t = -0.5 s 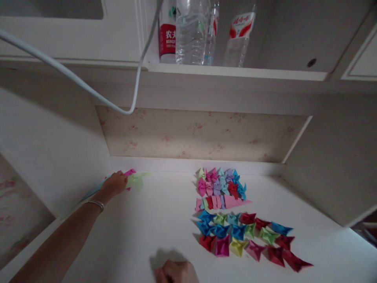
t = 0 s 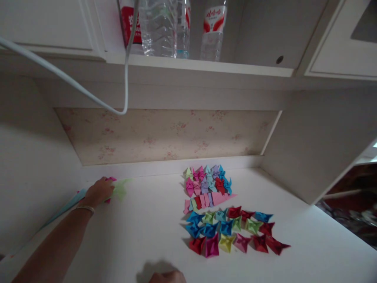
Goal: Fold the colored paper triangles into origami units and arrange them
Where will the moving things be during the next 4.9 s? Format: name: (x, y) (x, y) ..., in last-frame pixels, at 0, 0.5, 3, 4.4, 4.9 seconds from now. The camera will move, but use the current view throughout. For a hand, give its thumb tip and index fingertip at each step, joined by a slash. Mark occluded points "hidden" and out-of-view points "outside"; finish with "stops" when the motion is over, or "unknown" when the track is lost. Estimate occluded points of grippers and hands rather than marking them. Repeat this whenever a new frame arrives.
magenta origami unit: (111, 180) (125, 186) (274, 218) stops
left hand: (114, 185)/(116, 183) (128, 186)/(130, 183) (232, 209)/(234, 211) (131, 253)/(138, 258) (132, 259)/(138, 267)

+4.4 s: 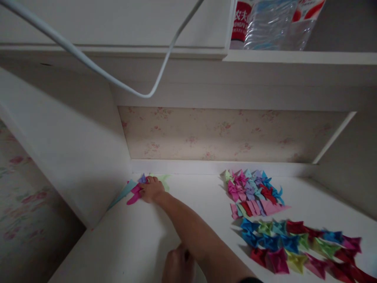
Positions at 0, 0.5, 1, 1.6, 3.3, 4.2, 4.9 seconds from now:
purple origami unit: (143, 179) (145, 177) (156, 197) (216, 236) (371, 262) stops
light blue paper airplane: (124, 193) (124, 193) (124, 193) (124, 193) (124, 193) (124, 193) (131, 190)
left hand: (191, 249)/(198, 256) (193, 255)/(198, 266) (197, 246)/(198, 263) (198, 247)/(195, 265) (204, 255)/(198, 276) (133, 201)/(132, 201) unknown
right hand: (139, 193)/(139, 187) (142, 190)/(141, 186) (163, 204)/(158, 206) (229, 238)/(221, 227) unknown

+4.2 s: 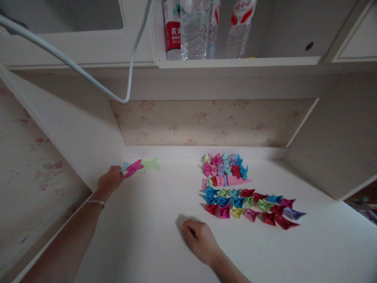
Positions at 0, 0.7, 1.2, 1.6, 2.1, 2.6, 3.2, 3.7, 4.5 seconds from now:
light blue paper airplane: (125, 167) (126, 166) (128, 165) (180, 193) (183, 202) (184, 192) (231, 176) (239, 181) (242, 182)
right hand: (183, 227)/(183, 237) (185, 223)/(185, 233) (186, 222)/(186, 233) (194, 211)/(190, 211) (201, 206)/(201, 214) (208, 200)/(198, 209) (205, 199)/(192, 213) (200, 203)/(196, 221) (199, 211)/(195, 222)

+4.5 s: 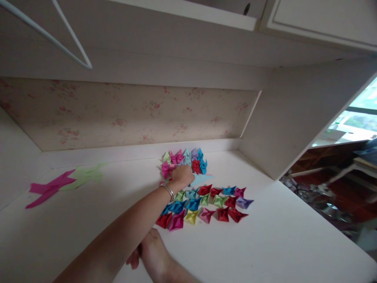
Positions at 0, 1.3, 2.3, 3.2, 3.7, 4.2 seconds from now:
light green paper pinwheel: (84, 176) (84, 176) (84, 179) (90, 240) (99, 243) (96, 247)
left hand: (190, 177)/(189, 174) (89, 240)/(75, 254) (97, 239)/(93, 255) (76, 239)/(95, 221) (85, 237)/(96, 228) (81, 237)/(94, 237)
right hand: (138, 235)/(128, 255) (116, 232)/(112, 256) (91, 174)/(99, 171) (97, 241)/(106, 226) (107, 233)/(113, 237) (103, 239)/(115, 245)

